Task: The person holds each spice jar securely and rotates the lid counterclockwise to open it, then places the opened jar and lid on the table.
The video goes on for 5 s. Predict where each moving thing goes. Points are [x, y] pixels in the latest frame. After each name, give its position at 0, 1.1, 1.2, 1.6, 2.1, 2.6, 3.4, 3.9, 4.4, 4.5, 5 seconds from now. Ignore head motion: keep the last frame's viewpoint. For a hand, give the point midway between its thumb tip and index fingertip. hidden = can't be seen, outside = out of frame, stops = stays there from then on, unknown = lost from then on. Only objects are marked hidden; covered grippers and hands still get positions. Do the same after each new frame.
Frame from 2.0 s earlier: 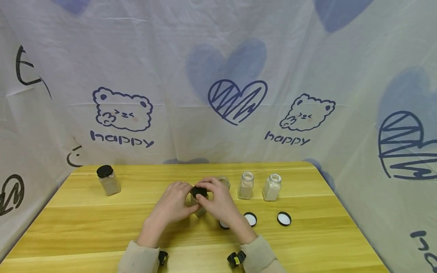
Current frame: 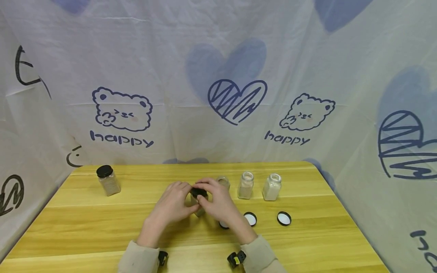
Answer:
glass jar of dark brown spice: [199, 204] [199, 204] [199, 204] [199, 203] [199, 198] [200, 194] stops
black lid with stained white liner: [199, 192] [199, 192] [199, 192] [200, 186] [209, 190] [209, 204] [202, 223] [189, 222] stops
left hand: [197, 195] [197, 196] [197, 196] [197, 197] [197, 192] [197, 188] [197, 187] [197, 185] [194, 182] [191, 181] [151, 171]
right hand: [195, 188] [195, 187] [195, 187] [196, 183] [204, 186] [204, 200] [200, 219] [201, 217] [201, 209] [201, 205] [198, 183]

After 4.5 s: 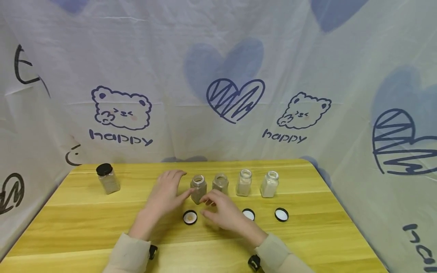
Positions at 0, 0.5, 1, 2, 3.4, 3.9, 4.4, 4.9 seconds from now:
glass jar of tan spice: [109, 180] [109, 180] [109, 180] [108, 181] [144, 187] [157, 191] [164, 195] [164, 195]
black lid with clean white liner: [104, 169] [104, 169] [104, 169] [104, 169] [141, 175] [156, 180] [163, 184] [163, 184]
left hand: [190, 178] [151, 169] [115, 169] [109, 172] [140, 180] [153, 183] [161, 186] [162, 186]
right hand: [200, 202] [197, 180] [175, 167] [142, 168] [140, 171] [154, 175] [162, 179] [162, 178]

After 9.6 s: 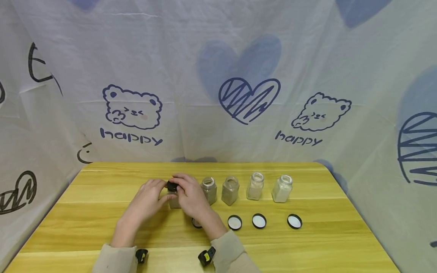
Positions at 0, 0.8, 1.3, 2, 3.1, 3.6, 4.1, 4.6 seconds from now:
black lid with clean white liner: [173, 186] [173, 185] [174, 185] [174, 185] [179, 182] [184, 193] [183, 211] [175, 225]
right hand: [174, 180] [173, 180] [172, 182] [172, 181] [177, 176] [182, 189] [181, 207] [175, 222]

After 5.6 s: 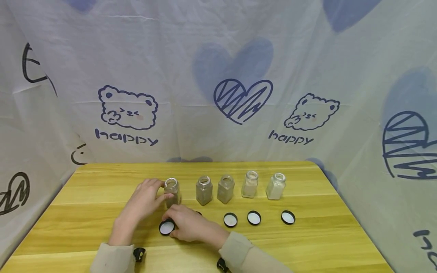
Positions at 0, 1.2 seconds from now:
left hand: [171, 186] [152, 190]
right hand: [169, 223] [238, 187]

